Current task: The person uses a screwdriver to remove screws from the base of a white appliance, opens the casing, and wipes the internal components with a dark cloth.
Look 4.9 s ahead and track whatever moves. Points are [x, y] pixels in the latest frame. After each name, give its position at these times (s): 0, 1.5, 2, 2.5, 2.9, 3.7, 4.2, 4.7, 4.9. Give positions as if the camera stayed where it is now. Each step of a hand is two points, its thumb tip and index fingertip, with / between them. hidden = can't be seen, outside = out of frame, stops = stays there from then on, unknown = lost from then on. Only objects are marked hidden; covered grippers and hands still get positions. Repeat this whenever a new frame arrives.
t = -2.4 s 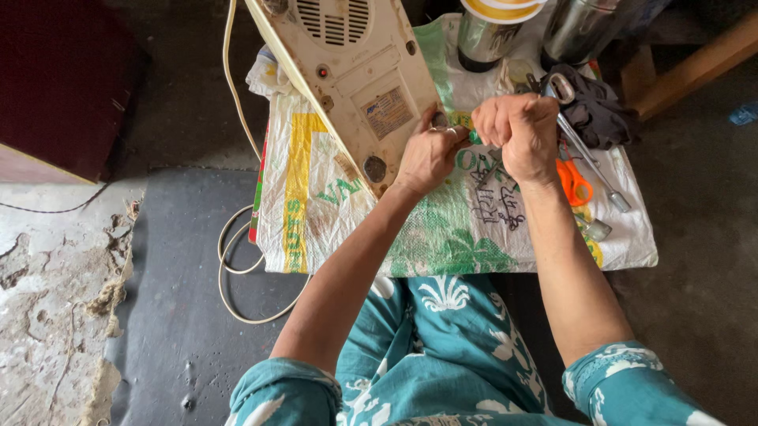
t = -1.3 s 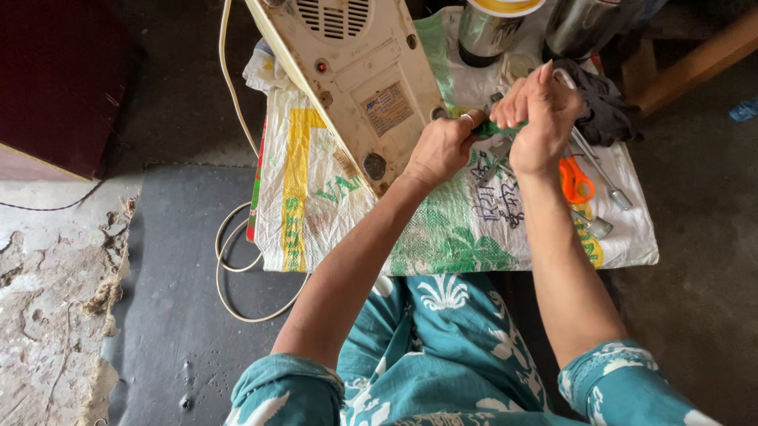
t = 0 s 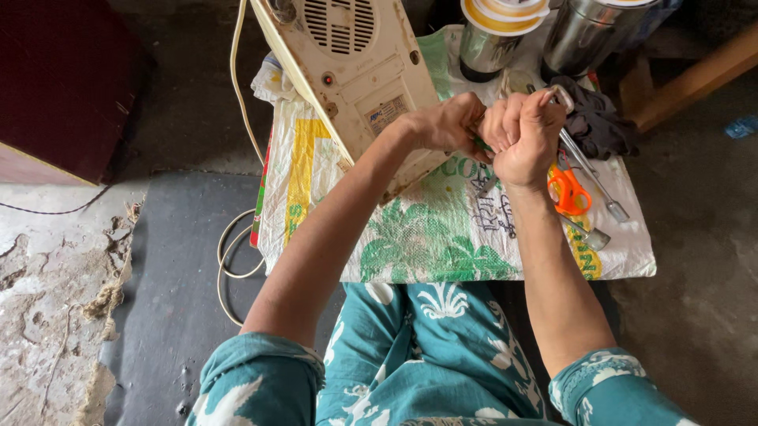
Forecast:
green-handled screwdriver: [480, 141] [477, 138] [489, 139] [500, 149] [499, 150] [495, 154] [497, 156] [498, 156] [492, 154]
left hand: [485, 163]/[479, 140] [486, 159]/[486, 138] [493, 155]/[494, 135] [500, 167]/[507, 145] [498, 168]/[498, 148] [495, 175]/[504, 153] [495, 174]/[489, 154] [496, 172]/[500, 153] [492, 173]/[490, 155]
right hand: [555, 90]/[526, 137] [557, 87]/[522, 137] [575, 106]/[536, 145] [609, 126]/[550, 164] [606, 131]/[549, 166] [598, 143]/[545, 177] [599, 143]/[544, 178] [592, 118]/[540, 158] [584, 118]/[541, 154]

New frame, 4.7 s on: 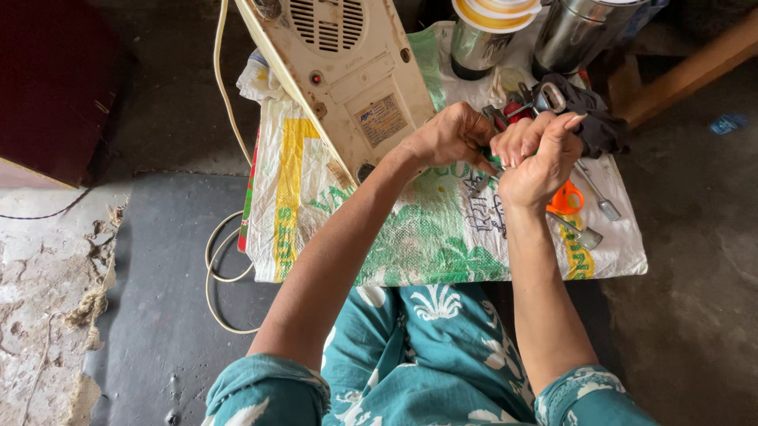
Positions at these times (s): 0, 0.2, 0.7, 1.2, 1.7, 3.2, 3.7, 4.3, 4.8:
green-handled screwdriver: [489, 157] [483, 155] [480, 145] [496, 146] [479, 139] [474, 143] [486, 146] [492, 137] [480, 136]
left hand: [488, 173]/[491, 154] [484, 174]/[481, 156] [490, 165]/[488, 147] [493, 164]/[498, 142] [491, 163]/[492, 143] [487, 163]/[477, 136] [488, 165]/[491, 137] [488, 161]/[491, 131] [488, 157]/[489, 130]
right hand: [582, 120]/[531, 159] [574, 120]/[532, 155] [531, 126]/[531, 156] [595, 87]/[545, 135] [533, 102]/[525, 144] [563, 84]/[536, 145] [570, 85]/[529, 143] [559, 103]/[513, 136] [588, 83]/[534, 135]

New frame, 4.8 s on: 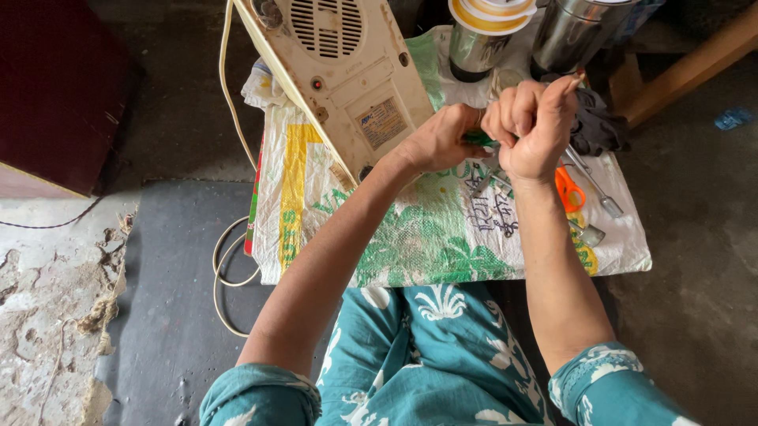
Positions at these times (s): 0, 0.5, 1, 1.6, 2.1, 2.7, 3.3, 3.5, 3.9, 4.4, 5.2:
green-handled screwdriver: [477, 138] [501, 153] [501, 154] [499, 155] [491, 161] [486, 148] [481, 142] [491, 146] [478, 145] [503, 139] [496, 133]
left hand: [487, 160]/[487, 133] [498, 171]/[510, 144] [496, 169]/[502, 147] [496, 169]/[504, 145] [487, 173]/[497, 155] [485, 169]/[494, 143] [488, 161]/[495, 136] [487, 168]/[491, 138] [486, 165]/[486, 135] [483, 158]/[484, 140] [481, 152]/[488, 128]
right hand: [579, 85]/[530, 137] [631, 140]/[559, 161] [628, 147]/[558, 163] [625, 148]/[553, 162] [585, 126]/[531, 171] [557, 125]/[512, 152] [580, 107]/[537, 154] [557, 116]/[515, 142] [556, 104]/[523, 149] [482, 126]/[511, 130] [477, 137]/[510, 122]

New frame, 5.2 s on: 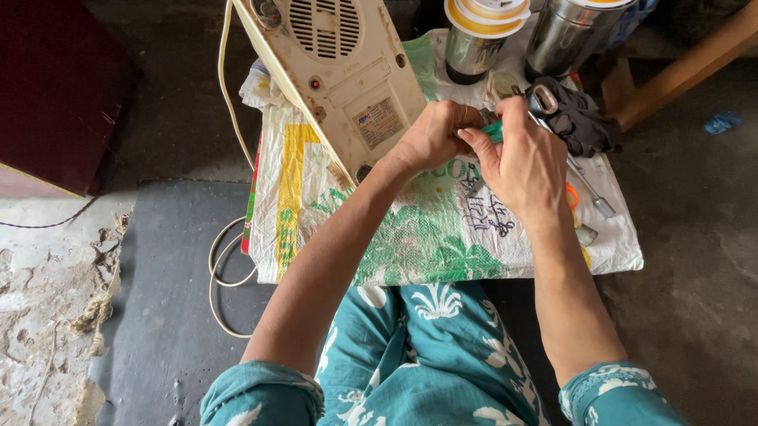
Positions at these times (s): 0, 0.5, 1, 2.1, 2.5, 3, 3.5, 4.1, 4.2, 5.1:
green-handled screwdriver: [489, 133] [480, 139] [478, 141] [431, 193] stops
left hand: [475, 151]/[482, 127] [476, 154]/[480, 134] [480, 160]/[484, 124] [423, 194]/[441, 119] [421, 189]/[440, 120] [412, 182]/[436, 124] [419, 192]/[439, 125] [412, 186]/[436, 124] stops
right hand: [471, 136]/[503, 121] [479, 146]/[481, 131] [472, 145]/[482, 130] [448, 162]/[455, 160] [441, 154]/[444, 155] [455, 159]/[447, 152] [446, 159]/[444, 156] [456, 153]/[448, 149] [454, 157]/[446, 144] [457, 161]/[448, 147]

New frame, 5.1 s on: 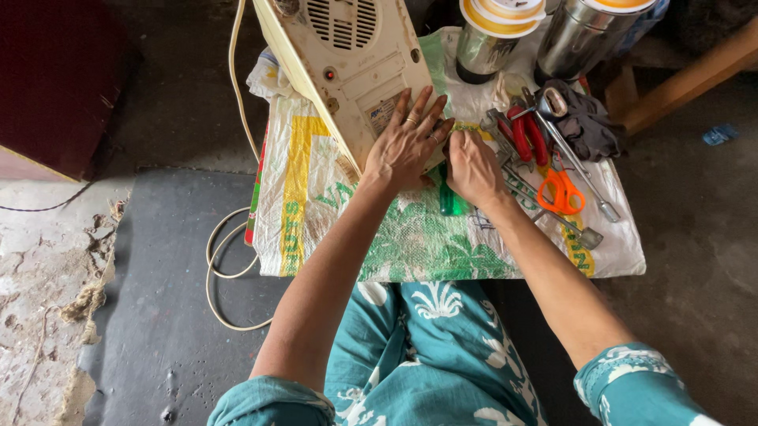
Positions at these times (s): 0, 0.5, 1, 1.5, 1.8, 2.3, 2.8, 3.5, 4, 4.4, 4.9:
small dark screw: hidden hidden [450, 147] hidden hidden hidden hidden outside stops
left hand: [426, 183]/[452, 118] [429, 178]/[457, 116] [426, 186]/[451, 118] [427, 182]/[452, 117] [428, 183]/[452, 116] [427, 185]/[452, 118] [427, 189]/[453, 120] [399, 163]/[338, 138] [421, 177]/[342, 144] [420, 184]/[345, 147] [351, 164]/[343, 146]
right hand: [468, 158]/[460, 144] [464, 158]/[459, 151] [451, 148]/[458, 153] [465, 159]/[459, 147] [466, 148]/[461, 145] [497, 71]/[500, 73] unknown

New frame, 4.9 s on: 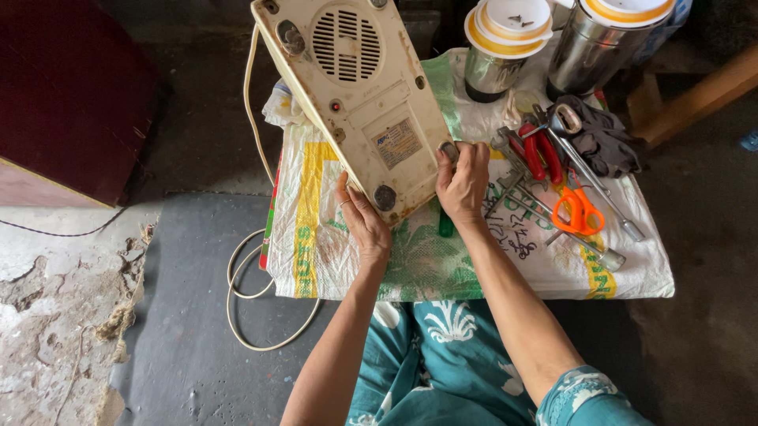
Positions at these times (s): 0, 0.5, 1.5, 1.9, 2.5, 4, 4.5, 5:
green-handled screwdriver: [445, 221] [445, 221] [445, 221] [445, 221] [445, 221] [465, 187] [514, 159] [505, 92]
left hand: [353, 191]/[346, 172] [346, 191]/[350, 175] [359, 186]/[359, 173] [362, 187]/[356, 173] [370, 187]/[359, 170] [374, 124]/[363, 120] [374, 125]/[362, 117] [413, 129]/[383, 125]
right hand: [438, 151]/[453, 148] [430, 160]/[453, 143] [379, 211]/[396, 186] [388, 170]/[444, 106] [374, 175]/[432, 106] [454, 181]/[473, 156] [481, 176]/[507, 147] [462, 123]/[483, 99]

